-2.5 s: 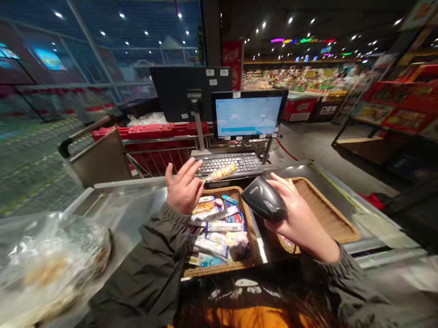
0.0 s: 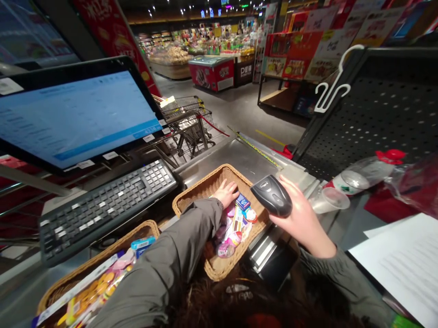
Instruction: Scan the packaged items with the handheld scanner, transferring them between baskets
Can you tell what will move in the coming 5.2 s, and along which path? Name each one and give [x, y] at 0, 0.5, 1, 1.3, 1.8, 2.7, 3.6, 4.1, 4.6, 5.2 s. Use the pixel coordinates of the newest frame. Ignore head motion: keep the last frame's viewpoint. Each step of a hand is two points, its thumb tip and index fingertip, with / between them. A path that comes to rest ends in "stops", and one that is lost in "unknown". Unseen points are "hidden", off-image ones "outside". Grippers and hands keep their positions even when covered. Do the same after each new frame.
black handheld barcode scanner: [272, 196] [269, 201] [246, 224] [168, 283] outside [140, 312] [173, 283] [253, 220] [273, 206] [268, 201]
dark blue gum pack: [242, 201] [241, 205] [205, 187] [119, 210] [15, 277] [105, 272] [151, 254] [148, 254] stops
lime green candy pack: hidden hidden [229, 224] [229, 224] [229, 224] [229, 224] [229, 224] [229, 224] [239, 211] [235, 189]
left hand: [234, 196]/[239, 194] [232, 201]/[237, 198] [191, 193]/[189, 195] [93, 237]/[98, 234] outside [65, 308]/[67, 306] [135, 275]/[141, 259] [211, 243]/[214, 219] [227, 224]/[235, 210] [230, 194]/[229, 192]
right hand: [268, 210]/[270, 185] [267, 216]/[267, 190] [242, 241]/[240, 210] [176, 298]/[150, 271] outside outside/[131, 311] [180, 305]/[165, 277] [250, 239]/[248, 212] [270, 222]/[270, 194] [265, 216]/[264, 191]

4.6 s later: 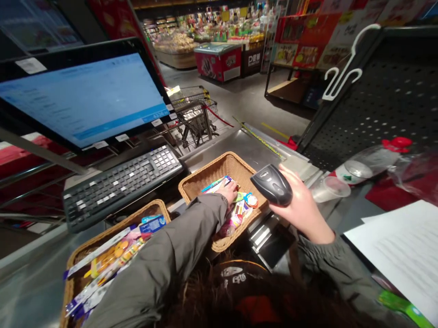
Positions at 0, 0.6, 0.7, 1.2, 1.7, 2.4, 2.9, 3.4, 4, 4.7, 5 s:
black handheld barcode scanner: [272, 185] [267, 181] [263, 181] [227, 200] [192, 223] [139, 279] [142, 278] [154, 269] [227, 208] [259, 186] [260, 183]
lime green candy pack: [240, 196] [237, 174] [233, 170] [194, 179] [138, 205] [90, 236] [119, 254] [168, 291] stops
left hand: [229, 207]/[237, 195] [232, 179]/[232, 177] [226, 171]/[227, 172] [184, 181]/[188, 176] [125, 206]/[129, 203] [77, 242]/[77, 241] [110, 264]/[108, 260] [153, 299]/[163, 287] [170, 244]/[178, 232] unknown
right hand: [268, 200]/[270, 174] [264, 195]/[265, 171] [260, 196]/[260, 172] [227, 217]/[221, 192] [195, 241]/[184, 217] [150, 295]/[122, 270] [150, 301]/[133, 274] [163, 287]/[144, 263] [226, 226]/[221, 196] [255, 201]/[256, 175] [255, 198]/[258, 172]

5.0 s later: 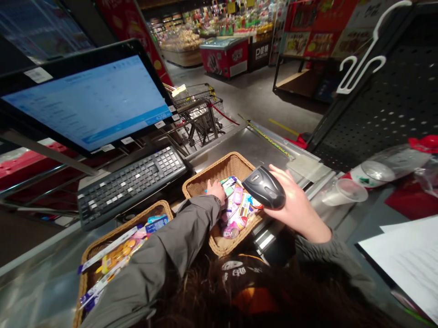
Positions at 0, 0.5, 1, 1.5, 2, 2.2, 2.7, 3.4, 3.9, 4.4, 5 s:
black handheld barcode scanner: [264, 188] [252, 198] [190, 239] [145, 274] [136, 287] [132, 287] [133, 286] [228, 213] [268, 200] [273, 192] [268, 192]
teal, pink and green candy pack: [227, 185] [210, 194] [43, 263] outside [19, 290] [45, 284] [109, 267] [117, 257] stops
left hand: [223, 201]/[223, 194] [214, 191]/[213, 183] [129, 216]/[125, 208] [78, 248]/[73, 239] [73, 265]/[70, 255] [80, 271]/[77, 262] [112, 272]/[112, 265] [175, 244]/[174, 222] [227, 208]/[235, 189] [235, 191]/[242, 189] [226, 203]/[239, 196]
right hand: [259, 204]/[262, 177] [248, 214]/[249, 184] [194, 254]/[178, 227] [153, 292]/[134, 269] [142, 308]/[127, 282] [142, 306]/[122, 284] [141, 305]/[122, 282] [224, 230]/[223, 203] [264, 214]/[264, 190] [269, 206]/[270, 183] [264, 206]/[266, 184]

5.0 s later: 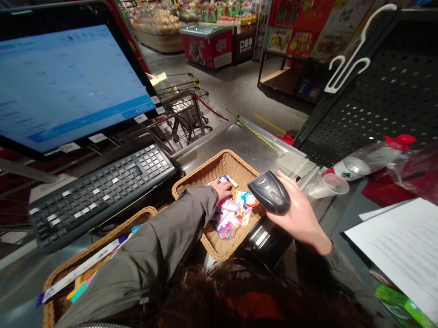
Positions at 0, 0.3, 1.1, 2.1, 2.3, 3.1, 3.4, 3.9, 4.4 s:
black handheld barcode scanner: [270, 193] [268, 195] [269, 201] outside outside outside outside [196, 247] [263, 198]
bright pink candy pack: hidden [232, 209] [237, 182] outside outside outside outside outside outside
left hand: [219, 203]/[232, 195] [219, 209]/[229, 204] [234, 184]/[234, 181] outside outside outside outside [110, 314]/[120, 289] [220, 205]/[214, 198]
right hand: [266, 207]/[267, 184] [265, 209]/[265, 186] [263, 216]/[266, 187] outside outside outside outside [200, 267]/[188, 238] [256, 216]/[260, 186]

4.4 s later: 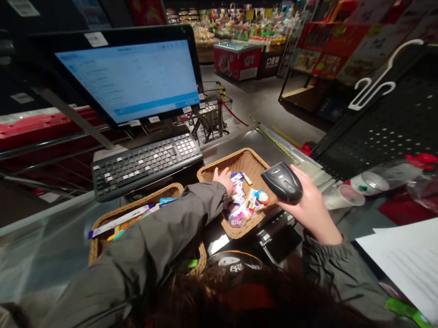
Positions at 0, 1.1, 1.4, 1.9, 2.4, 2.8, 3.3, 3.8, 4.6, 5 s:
black handheld barcode scanner: [283, 182] [286, 178] [273, 180] [217, 206] [181, 230] [173, 243] [164, 251] [174, 241] [273, 187] [280, 179]
white candy stick with purple ends: [235, 178] [249, 173] [241, 145] [166, 151] [116, 173] [108, 194] [105, 256] [141, 293] hidden hidden
left hand: [236, 193]/[231, 188] [239, 178]/[239, 172] [221, 151]/[225, 148] [134, 165]/[144, 164] [77, 194]/[91, 192] [67, 219]/[79, 212] [86, 268]/[92, 258] [114, 300]/[122, 281] [227, 189]/[225, 184] [233, 179]/[232, 181]
right hand: [275, 197]/[281, 172] [281, 189]/[285, 167] [267, 195]/[272, 168] [220, 220]/[208, 195] [194, 243]/[166, 222] [181, 259]/[162, 237] [175, 266]/[157, 248] [185, 258]/[168, 241] [269, 201]/[271, 178] [276, 191]/[277, 171]

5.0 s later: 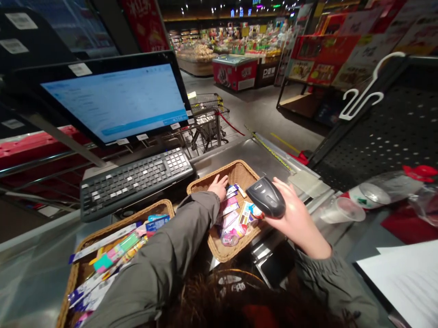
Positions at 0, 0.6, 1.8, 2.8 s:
black handheld barcode scanner: [266, 198] [268, 192] [193, 225] [160, 238]
white candy stick with purple ends: [231, 190] [237, 193] [158, 158] [134, 214]
left hand: [226, 193]/[226, 194] [229, 195]/[230, 192] [119, 176]/[130, 170] [95, 229]/[107, 225]
right hand: [262, 212]/[263, 190] [266, 207]/[265, 184] [200, 242]/[185, 216] [170, 257]/[154, 234]

